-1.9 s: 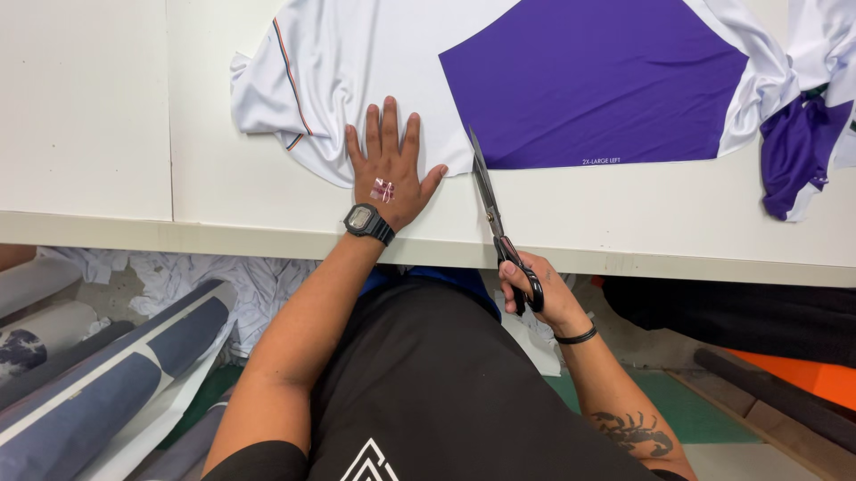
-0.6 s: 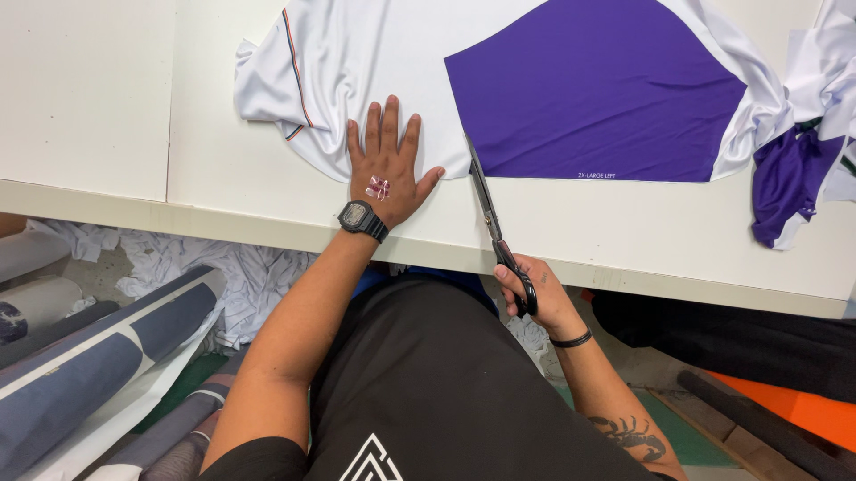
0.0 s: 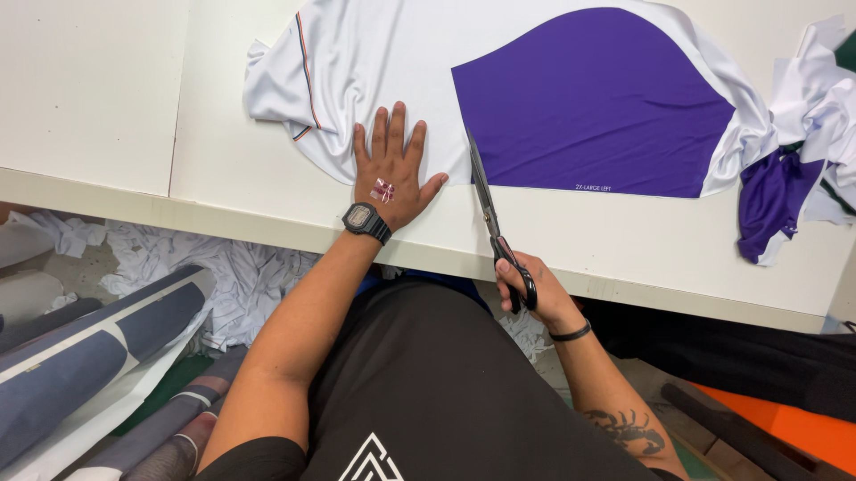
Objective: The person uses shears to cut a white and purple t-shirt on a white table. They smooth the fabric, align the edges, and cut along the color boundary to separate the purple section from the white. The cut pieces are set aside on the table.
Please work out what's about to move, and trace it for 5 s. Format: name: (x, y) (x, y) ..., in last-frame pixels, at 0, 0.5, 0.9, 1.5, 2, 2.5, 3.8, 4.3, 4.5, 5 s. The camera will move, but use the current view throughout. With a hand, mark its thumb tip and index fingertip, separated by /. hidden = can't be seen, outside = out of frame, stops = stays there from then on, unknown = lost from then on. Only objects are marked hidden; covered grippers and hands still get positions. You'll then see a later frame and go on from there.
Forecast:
black-handled fabric shears: (494, 231) (490, 211) (490, 210) (486, 184) (484, 177) (483, 165) (479, 118) (473, 78) (467, 74) (499, 79)
white fabric offcut with striped trim: (345, 83) (345, 83) (345, 83) (345, 83) (345, 83) (345, 83) (345, 83) (345, 83) (345, 83) (338, 116)
left hand: (443, 175)/(420, 123) (442, 173)/(419, 119) (443, 171)/(420, 117) (444, 171)/(421, 115) (445, 171)/(422, 116) (448, 171)/(425, 114) (454, 169)/(430, 110) (453, 165)/(428, 105) (451, 162)/(426, 103) (391, 168)/(395, 159)
right hand: (498, 259)/(502, 280) (494, 236)/(498, 260) (489, 237)/(496, 259) (492, 211)/(491, 234) (486, 204)/(489, 230) (488, 190)/(489, 218) (477, 140)/(488, 170) (468, 82)/(478, 125) (462, 75)/(469, 111) (500, 111)/(499, 135)

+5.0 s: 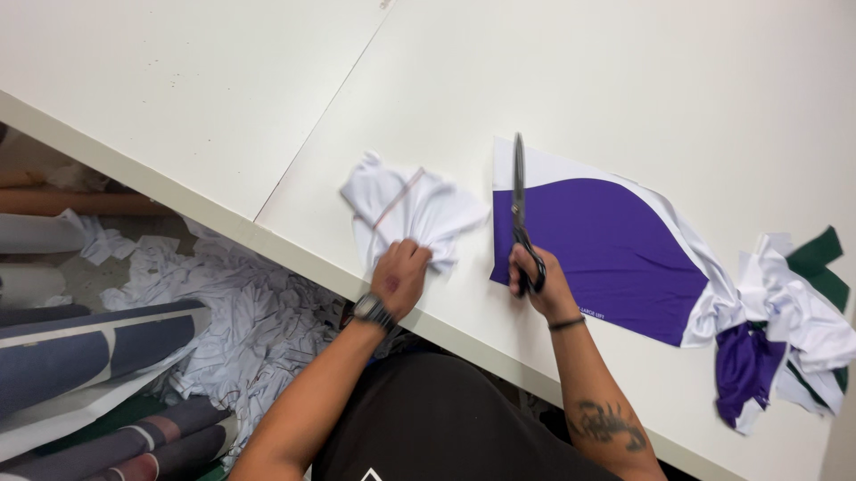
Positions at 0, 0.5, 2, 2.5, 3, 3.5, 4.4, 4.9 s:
black-handled fabric shears: (519, 222) (609, 282) (687, 202) (771, 318) (667, 304) (744, 302) (602, 354) (569, 430)
purple sleeve panel with white border: (594, 254) (594, 254) (465, 205) (446, 245) (455, 247) (510, 249) (451, 241) (459, 232)
long white and purple fabric strip: (748, 361) (748, 361) (679, 251) (693, 354) (676, 343) (698, 326) (688, 350) (688, 350)
left hand: (423, 265)/(427, 259) (404, 321)/(394, 314) (412, 221)/(392, 184) (440, 240)/(456, 199) (496, 198)/(482, 205) (507, 230)/(495, 185) (500, 229)/(501, 209) (615, 254)/(632, 232)
right hand: (516, 244)/(512, 261) (578, 308)/(598, 314) (678, 227)/(692, 231) (722, 338)/(738, 345) (659, 336)/(681, 333) (706, 332)/(736, 340) (584, 398)/(575, 394) (542, 455)/(540, 450)

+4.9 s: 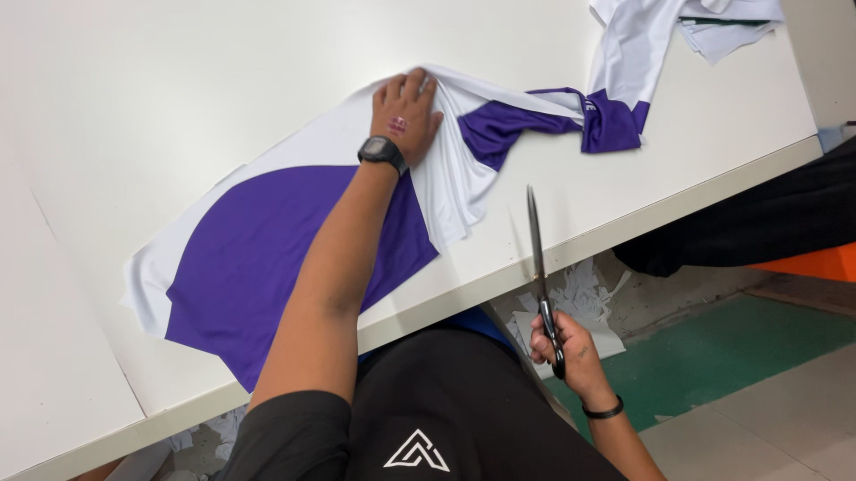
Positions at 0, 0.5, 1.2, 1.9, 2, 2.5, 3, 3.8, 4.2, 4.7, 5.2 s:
black-handled fabric shears: (543, 291) (504, 319) (479, 333) (473, 305) (473, 304) (469, 298) (467, 298) (472, 305) stops
purple sleeve panel with white border: (294, 254) (303, 240) (278, 257) (266, 261) stops
left hand: (440, 113)/(435, 75) (381, 237)/(339, 183) (327, 253)/(281, 195) (382, 268)/(343, 212) (381, 268)/(343, 213) unknown
right hand: (534, 335)/(535, 326) (517, 371)/(514, 365) (497, 386)/(492, 386) (493, 352)/(501, 351) (496, 352)/(503, 349) (494, 344)/(502, 343) (490, 344)/(501, 344) (488, 347)/(503, 350) stops

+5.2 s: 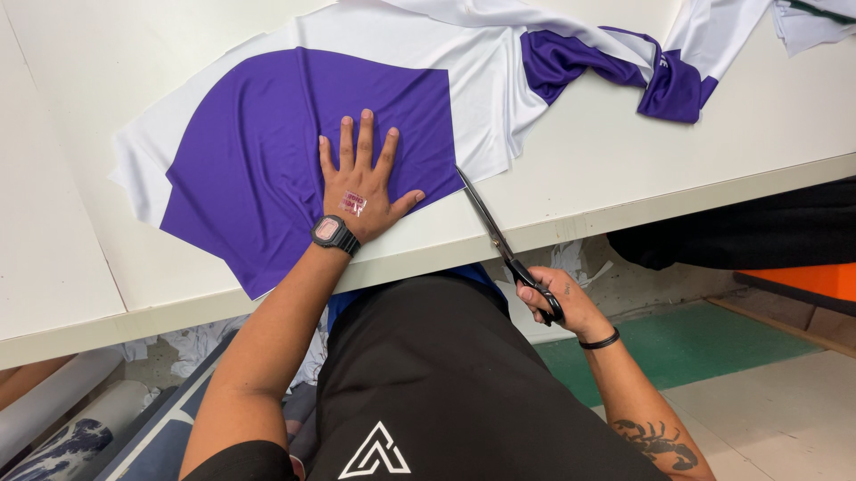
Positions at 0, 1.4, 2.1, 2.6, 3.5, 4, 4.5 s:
black-handled fabric shears: (506, 250) (489, 256) (474, 258) (474, 258) (470, 254) (464, 234) (461, 231)
right hand: (518, 290)/(526, 298) (502, 298)/(490, 306) (480, 297)/(469, 305) (480, 299)/(470, 308) (472, 293)/(467, 307) (467, 270)/(460, 286) (464, 265)/(458, 283)

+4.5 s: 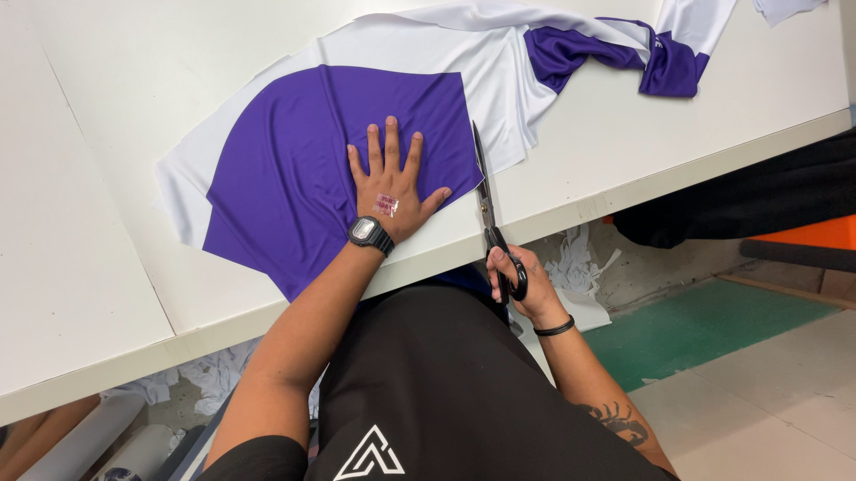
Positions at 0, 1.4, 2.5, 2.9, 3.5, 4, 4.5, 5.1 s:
black-handled fabric shears: (488, 216) (484, 196) (482, 196) (475, 180) (471, 173) (471, 173) (469, 174) (465, 158)
right hand: (496, 248)/(490, 268) (491, 222)/(486, 245) (487, 222)/(488, 246) (483, 204)/(481, 230) (479, 196)/(477, 224) (475, 197)/(476, 223) (471, 199)/(473, 223) (471, 179)/(470, 207)

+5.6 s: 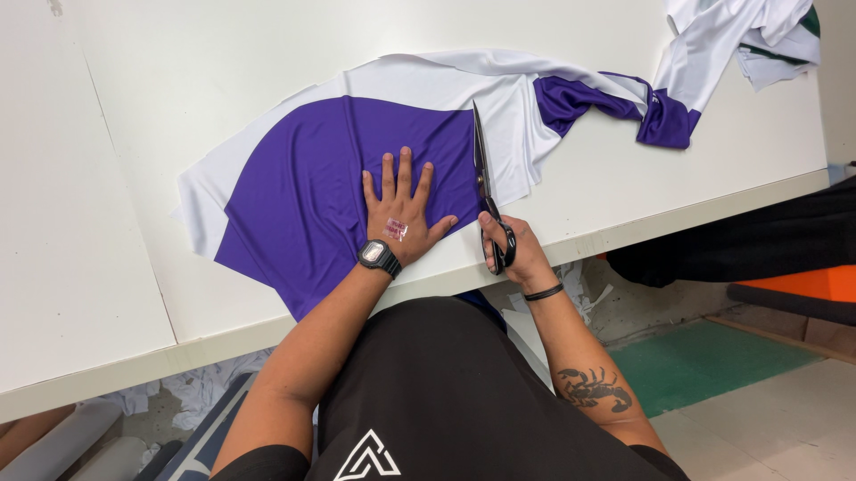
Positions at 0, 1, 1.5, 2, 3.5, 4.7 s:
black-handled fabric shears: (484, 192) (490, 177) (488, 162) (491, 155) (532, 125) outside
purple sleeve panel with white border: (349, 194) (343, 197) (338, 199) (331, 202) (372, 172) (545, 136)
left hand: (454, 220)/(428, 162) (445, 233)/(421, 173) (439, 238)/(417, 181) (428, 245)/(407, 187) (457, 224)/(420, 210) (550, 122)/(541, 109)
right hand: (484, 212)/(485, 237) (501, 195)/(499, 222) (497, 177)/(496, 204) (493, 181)/(505, 196) (551, 158)/(558, 129) outside

